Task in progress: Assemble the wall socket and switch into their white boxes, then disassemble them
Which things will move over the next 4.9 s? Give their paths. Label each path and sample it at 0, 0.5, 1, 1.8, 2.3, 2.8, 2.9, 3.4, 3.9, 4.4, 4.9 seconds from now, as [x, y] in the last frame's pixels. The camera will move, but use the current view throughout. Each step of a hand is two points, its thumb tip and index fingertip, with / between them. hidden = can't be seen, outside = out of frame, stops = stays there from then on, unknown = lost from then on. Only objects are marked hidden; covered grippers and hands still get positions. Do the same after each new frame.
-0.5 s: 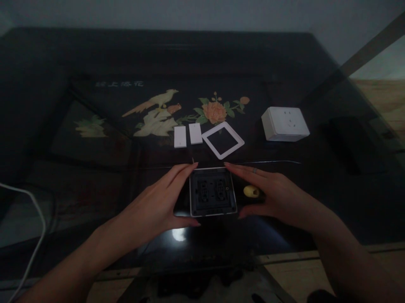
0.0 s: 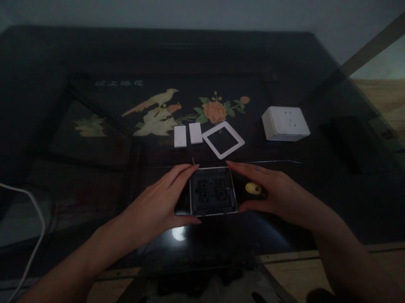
yellow and black screwdriver: [261, 190] [262, 187] [255, 170] [241, 167] [245, 164] stops
small metal screw: [193, 160] [193, 160] [193, 160] [195, 173] [196, 185] [198, 188] [198, 189] [200, 192] [198, 190] stops
left hand: [197, 215]/[200, 167] [198, 215]/[200, 166] [190, 189]/[194, 160] [188, 161]/[189, 163] [192, 186]/[197, 185] [196, 191]/[201, 190] [197, 193]/[202, 192] [199, 191]/[201, 191] [197, 190]/[198, 190] [196, 191]/[197, 191] [196, 191]/[197, 188]
right hand: [239, 204]/[225, 164] [237, 194]/[228, 162] [242, 173]/[239, 165] [235, 166]/[225, 157] [229, 181]/[221, 164] [214, 224]/[207, 181] [214, 223]/[207, 181] [213, 220]/[205, 181] [213, 221]/[206, 181] [213, 221]/[205, 180] [242, 167]/[236, 156]

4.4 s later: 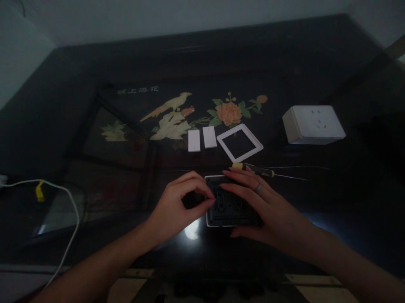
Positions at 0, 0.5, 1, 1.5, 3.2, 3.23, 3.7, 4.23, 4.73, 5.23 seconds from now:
yellow and black screwdriver: [265, 173] [266, 172] [273, 167] hidden [171, 220] [174, 219] [220, 213] hidden hidden hidden
small metal screw: [213, 200] [213, 198] [212, 201] hidden [214, 212] [214, 212] hidden hidden hidden hidden
left hand: [211, 198]/[212, 199] [211, 199]/[212, 196] [204, 191]/[206, 177] [92, 236]/[125, 196] [176, 225]/[157, 175] [176, 225]/[157, 175] [226, 221]/[249, 190] unknown
right hand: [229, 230]/[221, 188] [261, 174]/[254, 162] [265, 171]/[260, 165] [229, 216]/[221, 188] [232, 227]/[226, 177] [232, 232]/[225, 178] [233, 230]/[226, 175] [233, 227]/[226, 176] stops

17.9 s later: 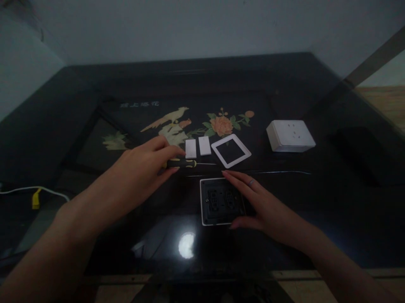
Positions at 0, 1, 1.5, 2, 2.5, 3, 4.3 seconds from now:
black switch mechanism with white rim: [222, 200] [222, 200] [222, 200] [222, 200] [215, 193] stops
white switch rocker cover: [204, 146] [204, 146] [204, 146] [204, 145] [230, 161] [223, 188] [223, 190]
left hand: [174, 165]/[182, 157] [177, 174]/[183, 166] [212, 179]/[220, 176] [217, 238]/[221, 180] [209, 218]/[214, 173] [212, 222]/[213, 174] [210, 219]/[213, 177]
right hand: [227, 224]/[222, 173] [240, 179]/[233, 162] [226, 154]/[218, 148] [208, 153]/[200, 140] [233, 173]/[225, 152] [228, 203]/[215, 181] [230, 205]/[219, 191]

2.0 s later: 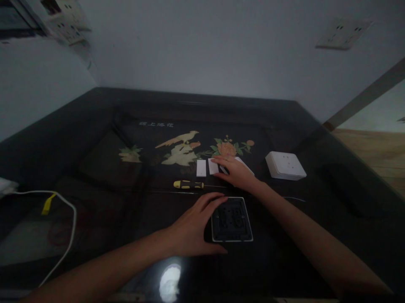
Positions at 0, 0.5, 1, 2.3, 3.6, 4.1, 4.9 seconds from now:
black switch mechanism with white rim: [230, 219] [225, 210] stops
white switch rocker cover: [213, 166] [241, 183] [233, 206] stops
left hand: [225, 257]/[230, 198] [217, 236]/[224, 191] [220, 239]/[224, 192] [219, 237]/[224, 195] stops
right hand: [215, 173]/[210, 161] [242, 193]/[235, 175] [237, 221]/[226, 199] [238, 223]/[229, 209] [239, 222]/[230, 208] [238, 227]/[229, 209] [238, 221]/[229, 212]

